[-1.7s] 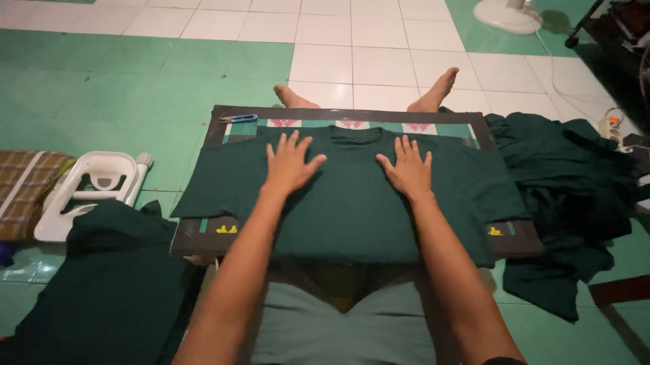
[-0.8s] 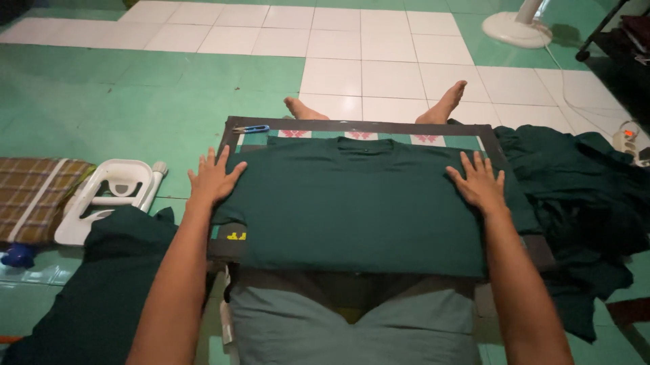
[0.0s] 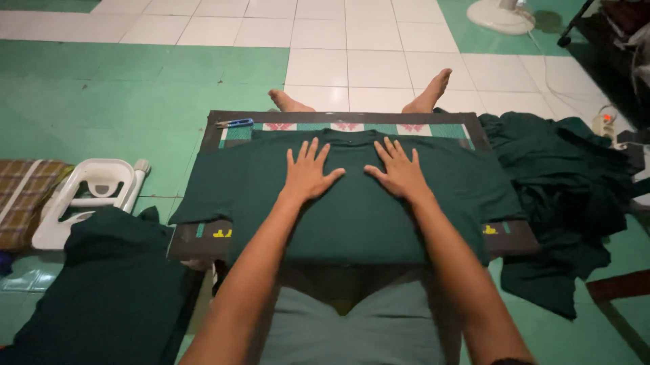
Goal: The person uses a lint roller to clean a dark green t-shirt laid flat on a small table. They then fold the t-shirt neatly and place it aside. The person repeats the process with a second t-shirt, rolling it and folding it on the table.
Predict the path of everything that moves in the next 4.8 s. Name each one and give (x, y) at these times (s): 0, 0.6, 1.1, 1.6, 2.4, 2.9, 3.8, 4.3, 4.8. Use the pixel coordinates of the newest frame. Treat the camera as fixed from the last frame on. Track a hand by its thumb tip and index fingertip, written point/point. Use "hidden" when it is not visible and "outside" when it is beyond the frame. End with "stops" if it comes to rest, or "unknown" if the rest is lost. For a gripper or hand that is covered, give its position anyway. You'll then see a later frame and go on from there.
left hand: (343, 172)/(327, 147) (305, 162)/(283, 143) (302, 161)/(281, 144) (288, 155)/(278, 137) (281, 160)/(281, 156) (281, 156)/(284, 150) (275, 181)/(277, 176) (320, 158)/(315, 150) (316, 165)/(304, 146)
right hand: (367, 164)/(378, 140) (398, 157)/(413, 143) (391, 158)/(403, 140) (405, 157)/(411, 137) (414, 158)/(411, 149) (412, 156)/(409, 150) (432, 181)/(426, 174) (372, 158)/(371, 147) (366, 166)/(372, 147)

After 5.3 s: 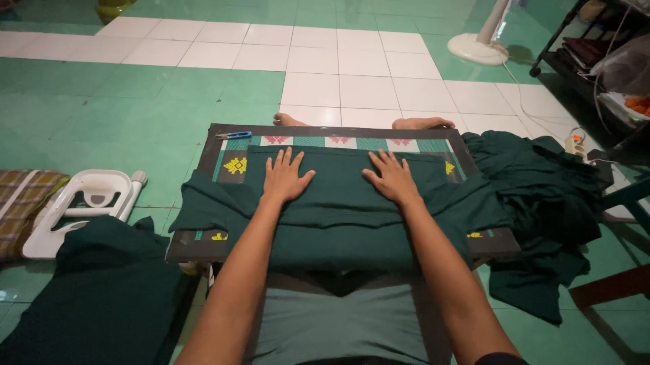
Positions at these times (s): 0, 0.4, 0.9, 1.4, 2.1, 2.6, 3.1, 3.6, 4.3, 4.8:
left hand: (314, 173)/(302, 155) (309, 171)/(292, 153) (300, 164)/(275, 149) (300, 165)/(276, 150) (301, 167)/(286, 145) (295, 168)/(291, 165) (293, 169)/(287, 158) (297, 170)/(287, 146) (285, 155)/(285, 145) (287, 157)/(288, 153)
right hand: (363, 171)/(370, 155) (396, 165)/(407, 153) (407, 163)/(425, 153) (349, 176)/(351, 157) (382, 160)/(395, 140) (387, 165)/(388, 160) (378, 168)/(376, 160) (387, 166)/(387, 151) (388, 160)/(389, 151) (395, 161)/(394, 156)

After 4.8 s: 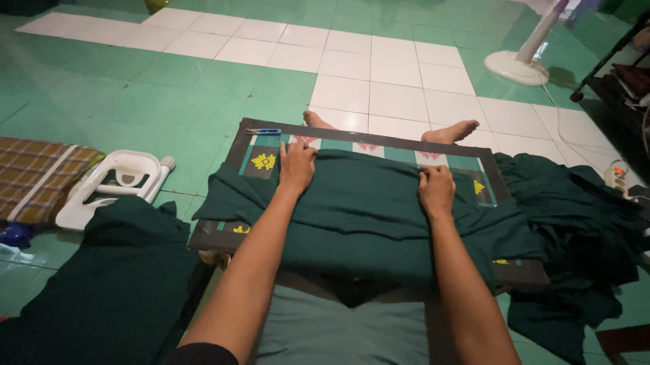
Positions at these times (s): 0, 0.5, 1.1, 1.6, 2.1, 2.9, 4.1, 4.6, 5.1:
left hand: (314, 158)/(315, 154) (318, 154)/(313, 145) (313, 158)/(313, 155) (323, 155)/(314, 161) (329, 164)/(327, 153) (328, 163)/(323, 157) (339, 159)/(330, 154) stops
right hand: (422, 173)/(421, 169) (417, 171)/(422, 161) (421, 174)/(422, 172) (416, 180)/(417, 173) (396, 178)/(399, 165) (372, 170)/(372, 154) (333, 177)/(331, 153) (335, 174)/(333, 155) (334, 168)/(336, 157)

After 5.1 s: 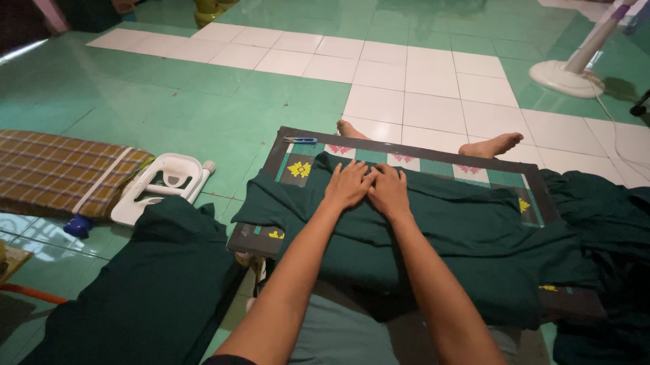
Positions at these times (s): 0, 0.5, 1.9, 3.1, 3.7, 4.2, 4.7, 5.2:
left hand: (374, 174)/(368, 168) (377, 173)/(367, 168) (357, 172)/(356, 165) (347, 172)/(355, 167) (345, 172)/(354, 166) (370, 180)/(360, 187) (370, 179)/(360, 166) (371, 179)/(359, 163)
right hand: (368, 180)/(370, 169) (376, 181)/(379, 171) (410, 178)/(411, 179) (422, 184)/(422, 182) (454, 190)/(454, 186) (431, 192)/(442, 203) (431, 188)/(434, 180) (415, 194)/(424, 178)

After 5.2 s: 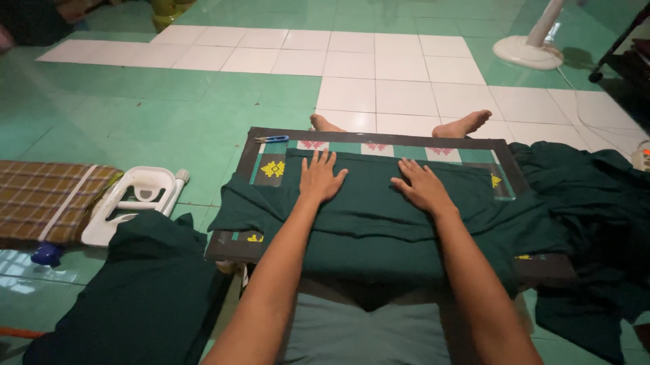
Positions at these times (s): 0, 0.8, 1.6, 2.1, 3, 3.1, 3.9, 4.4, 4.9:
left hand: (346, 170)/(334, 155) (371, 185)/(362, 167) (323, 202)/(307, 182) (332, 242)/(316, 239) (292, 200)/(292, 189) (293, 198)/(295, 185) (297, 159)/(294, 154) (331, 163)/(323, 155) (345, 179)/(315, 158)
right hand: (391, 180)/(398, 163) (380, 197)/(384, 171) (442, 210)/(447, 187) (435, 241)/(435, 239) (462, 209)/(458, 200) (466, 211)/(462, 201) (466, 170)/(468, 167) (418, 174)/(423, 158) (430, 177)/(447, 163)

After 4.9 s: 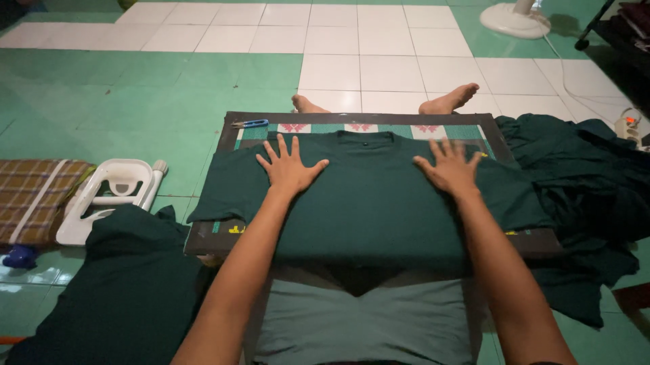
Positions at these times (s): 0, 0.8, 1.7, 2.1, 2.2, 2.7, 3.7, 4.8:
left hand: (327, 164)/(295, 143) (321, 168)/(302, 147) (350, 164)/(332, 147) (353, 171)/(335, 149) (342, 171)/(325, 149) (254, 173)/(236, 156) (336, 225)/(325, 194) (253, 254)/(261, 245)
right hand: (416, 158)/(433, 143) (403, 172)/(413, 152) (402, 163)/(411, 140) (392, 173)/(403, 151) (408, 172)/(419, 152) (417, 172)/(429, 153) (385, 235)/(384, 201) (517, 283)/(493, 244)

